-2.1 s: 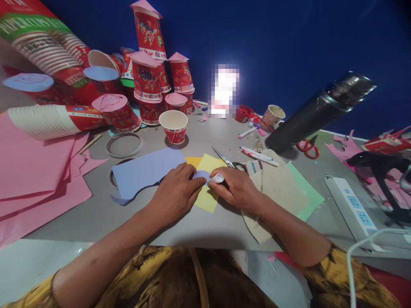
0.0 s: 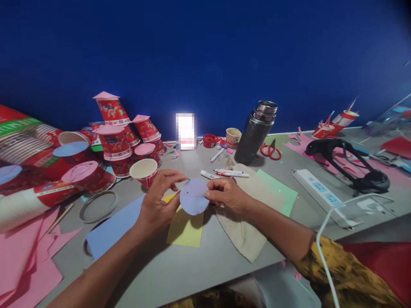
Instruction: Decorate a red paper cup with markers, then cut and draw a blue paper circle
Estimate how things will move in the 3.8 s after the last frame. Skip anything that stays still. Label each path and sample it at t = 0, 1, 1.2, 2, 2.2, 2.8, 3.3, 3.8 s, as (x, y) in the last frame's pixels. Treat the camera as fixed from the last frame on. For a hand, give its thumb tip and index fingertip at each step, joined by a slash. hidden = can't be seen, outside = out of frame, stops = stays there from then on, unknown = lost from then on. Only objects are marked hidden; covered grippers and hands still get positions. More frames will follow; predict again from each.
blue paper circle: (195, 196) (195, 191) (195, 192) (199, 213) (198, 203) (197, 210) stops
left hand: (181, 187)/(184, 182) (196, 201)/(188, 202) (196, 201)/(185, 197) (196, 218)/(196, 200) (198, 208)/(194, 196) (200, 209)/(192, 218) (203, 208)/(197, 215) (203, 207)/(195, 221)
right hand: (202, 193)/(208, 197) (198, 201)/(204, 199) (199, 198)/(200, 198) (196, 219)/(193, 191) (197, 208)/(196, 186) (195, 205)/(203, 205) (195, 206)/(203, 208) (194, 207)/(203, 211)

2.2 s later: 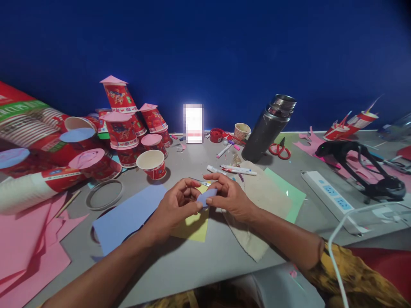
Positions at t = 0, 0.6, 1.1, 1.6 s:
blue paper circle: (206, 198) (205, 205) stops
left hand: (206, 203)/(201, 190) (208, 205)/(198, 213) (211, 203)/(204, 210) (211, 203)/(202, 216)
right hand: (204, 203)/(203, 180) (204, 200)/(210, 200) (203, 201)/(210, 203) (202, 202)/(209, 206)

